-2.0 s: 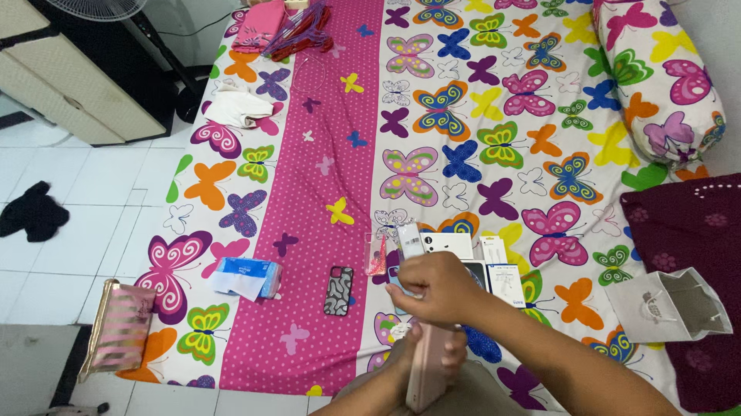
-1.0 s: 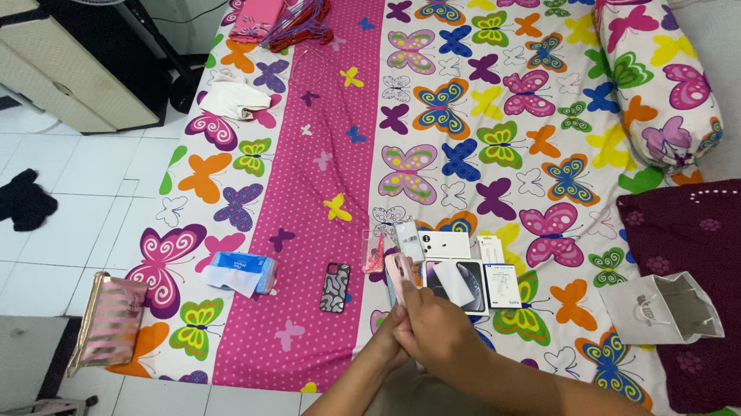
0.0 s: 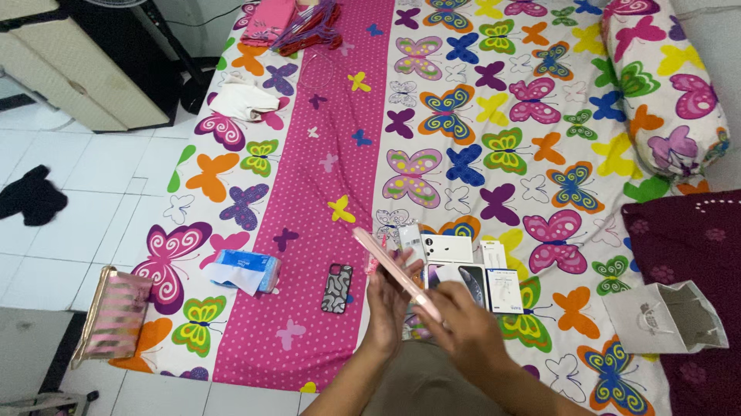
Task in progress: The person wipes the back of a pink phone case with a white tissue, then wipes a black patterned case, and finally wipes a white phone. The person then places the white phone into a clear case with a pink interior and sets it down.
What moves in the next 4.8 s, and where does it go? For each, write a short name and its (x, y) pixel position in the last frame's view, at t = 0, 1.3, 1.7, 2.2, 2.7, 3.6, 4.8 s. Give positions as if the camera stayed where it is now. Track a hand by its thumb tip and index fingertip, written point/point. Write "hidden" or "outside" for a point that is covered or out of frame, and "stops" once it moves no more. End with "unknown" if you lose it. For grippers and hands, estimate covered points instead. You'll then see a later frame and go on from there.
pink phone case: (397, 275) (417, 328) (405, 338) (395, 356) (376, 331) (362, 301) (362, 301)
white phone: (395, 278) (414, 330) (401, 339) (389, 357) (363, 326) (341, 328) (371, 340)
clear case with pink glitter: (375, 254) (375, 254) (375, 254) (375, 254) (375, 254) (369, 253) (372, 327)
left hand: (373, 274)/(399, 254) (409, 322)/(436, 314) (393, 332)/(428, 330) (385, 352)/(410, 358) (354, 321)/(380, 321) (324, 313)/(349, 311) (375, 310)/(399, 329)
right hand: (420, 314)/(427, 291) (394, 290)/(395, 260) (386, 300)/(386, 260) (383, 324)/(379, 302) (361, 295)/(358, 279) (357, 275)/(374, 263) (398, 341)/(369, 307)

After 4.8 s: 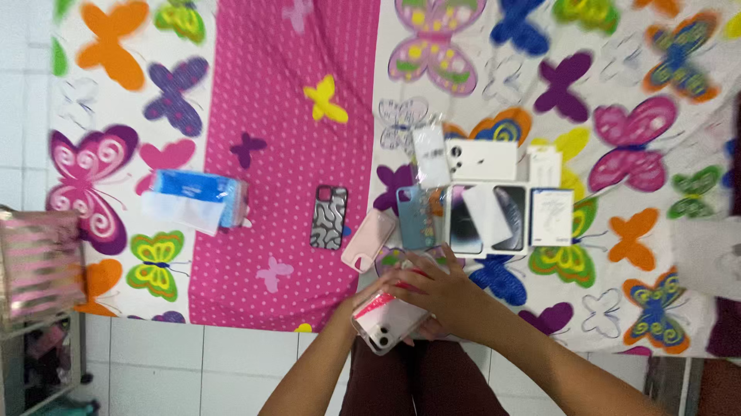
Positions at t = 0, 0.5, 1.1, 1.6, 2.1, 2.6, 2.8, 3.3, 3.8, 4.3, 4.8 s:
white phone: (389, 318) (432, 391) (450, 348) (512, 324) (531, 356) (551, 389) (533, 379) (498, 344) (495, 322) (506, 323) (465, 301)
clear case with pink glitter: (391, 310) (436, 414) (453, 365) (519, 343) (540, 379) outside (546, 408) (508, 372) (506, 350) (518, 352) (473, 328)
left hand: (392, 270)/(422, 283) (438, 295)/(475, 375) (474, 293)/(496, 375) (432, 302)/(470, 285) (483, 382)/(495, 336) outside/(510, 380) (473, 377)/(490, 351) (436, 362)/(452, 332) (422, 344)/(428, 365) (433, 362)/(428, 373) (468, 336)/(468, 319)
right hand: (428, 333)/(387, 288) outside/(451, 409) (519, 387)/(518, 324) (606, 323)/(572, 303) (639, 321)/(601, 284) (673, 350)/(622, 310) (663, 361)/(615, 321) (589, 335)/(553, 356) (586, 346)/(564, 370) (577, 345)/(562, 361) (533, 377)/(515, 391)

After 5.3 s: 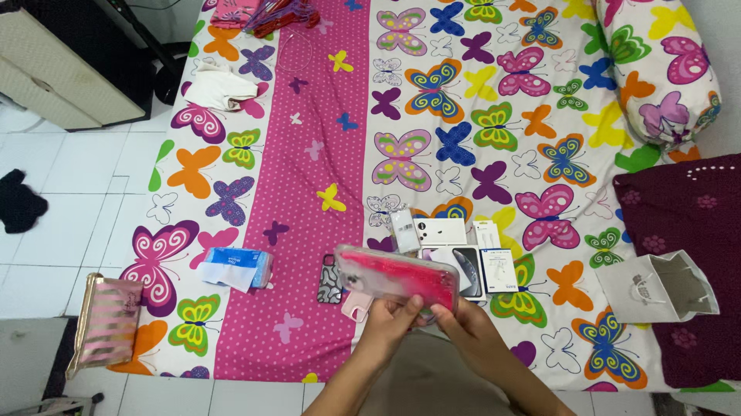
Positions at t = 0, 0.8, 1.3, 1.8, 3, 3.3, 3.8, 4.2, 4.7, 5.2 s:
white phone: (397, 281) (394, 268) (439, 291) (428, 348) (418, 359) (415, 363) (431, 360) (428, 355) (435, 360) (436, 371)
clear case with pink glitter: (397, 281) (394, 268) (439, 292) (429, 352) (418, 366) (415, 371) (430, 368) (426, 365) (433, 366) (436, 378)
left hand: (418, 297)/(424, 304) (403, 287)/(411, 296) (402, 302)/(400, 297) (416, 337)/(410, 309) (411, 379)/(395, 349) (380, 364)/(371, 338) (418, 382)/(414, 360) (419, 372)/(415, 347) (425, 379)/(412, 348) (424, 390)/(412, 367)
right hand: (437, 311)/(436, 321) (429, 316)/(431, 309) (461, 298)/(454, 281) (433, 341)/(422, 310) (436, 374)/(430, 324) (452, 384)/(454, 352) (443, 383)/(452, 347) (442, 377)/(449, 345) (442, 376)/(441, 338) (445, 399)/(448, 360)

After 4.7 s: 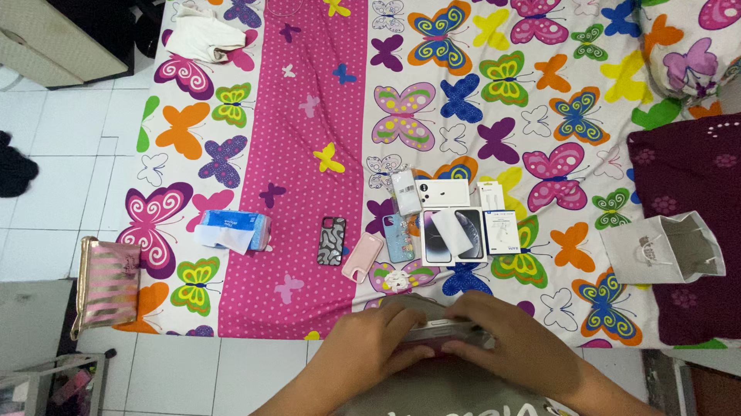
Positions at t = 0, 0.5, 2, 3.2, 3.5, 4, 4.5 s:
white phone: (440, 335) (440, 345) (437, 349) (426, 329) (430, 332) (437, 339) (435, 344)
clear case with pink glitter: (438, 341) (440, 352) (438, 356) (426, 334) (430, 339) (437, 344) (435, 351)
left hand: (429, 355)/(416, 323) (428, 366)/(417, 343) (419, 373)/(400, 344) (426, 356)/(413, 329) (422, 339)/(418, 310) (403, 343)/(401, 316) (402, 356)/(393, 327)
right hand: (447, 351)/(447, 312) (449, 370)/(453, 332) (475, 372)/(473, 333) (443, 350)/(442, 324) (452, 329)/(438, 303) (449, 337)/(427, 305) (448, 350)/(436, 313)

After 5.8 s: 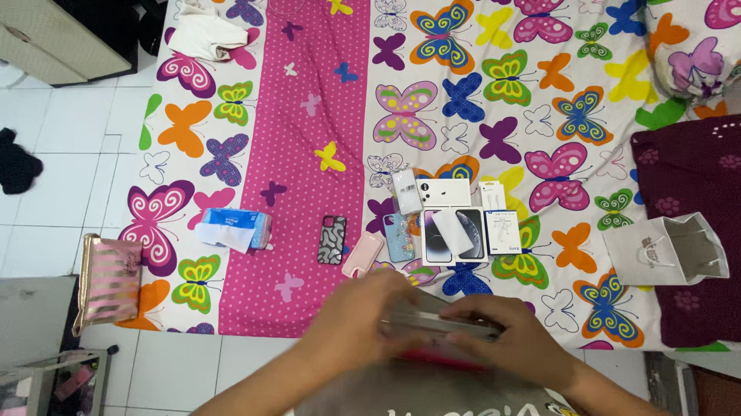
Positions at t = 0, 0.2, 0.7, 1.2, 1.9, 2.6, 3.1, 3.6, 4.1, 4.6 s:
white phone: (438, 330) (435, 329) (406, 353) (407, 361) (411, 279) (432, 291) (423, 320) (419, 338) (424, 328) (421, 324)
clear case with pink glitter: (438, 340) (433, 337) (404, 359) (405, 364) (424, 286) (443, 291) (425, 312) (434, 339) (436, 330) (420, 309)
left hand: (419, 342)/(409, 299) (408, 335)/(406, 295) (428, 381)/(411, 337) (428, 380)/(401, 346) (419, 335)/(392, 324) (414, 299)/(390, 263) (407, 325)/(417, 291) (411, 358)/(408, 328) (418, 340)/(412, 313) (383, 310)/(382, 296)
right hand: (458, 344)/(451, 317) (467, 338)/(461, 308) (441, 371)/(429, 330) (439, 368)/(434, 335) (467, 266)/(459, 253) (442, 289)/(449, 252) (426, 325)/(424, 309) (427, 355)/(420, 330) (431, 339)/(427, 318) (455, 327)/(436, 298)

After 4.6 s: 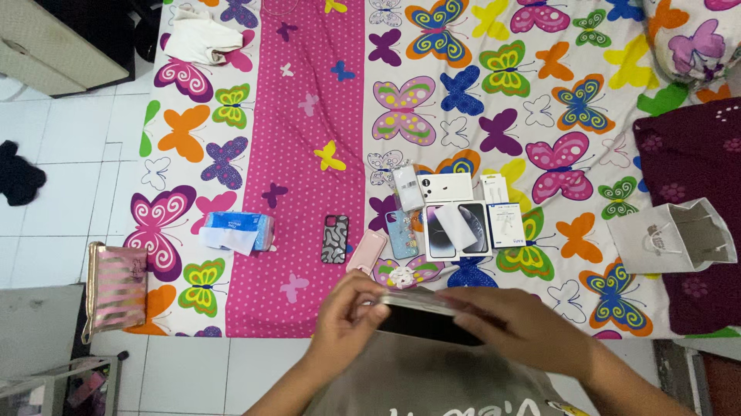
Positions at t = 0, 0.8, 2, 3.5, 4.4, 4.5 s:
white phone: (426, 320) (430, 330) (435, 355) (442, 339) (440, 349) (441, 350)
clear case with pink glitter: (425, 305) (424, 310) (435, 350) (441, 329) (440, 342) (440, 343)
left hand: (387, 307)/(386, 293) (397, 316)/(417, 295) (383, 369)/(382, 353) (394, 362)/(392, 343) (442, 373)/(426, 334) (442, 372)/(426, 335)
right hand: (460, 322)/(440, 293) (437, 317)/(424, 303) (437, 372)/(429, 345) (453, 347)/(429, 311) (471, 371)/(446, 327) (470, 367)/(442, 325)

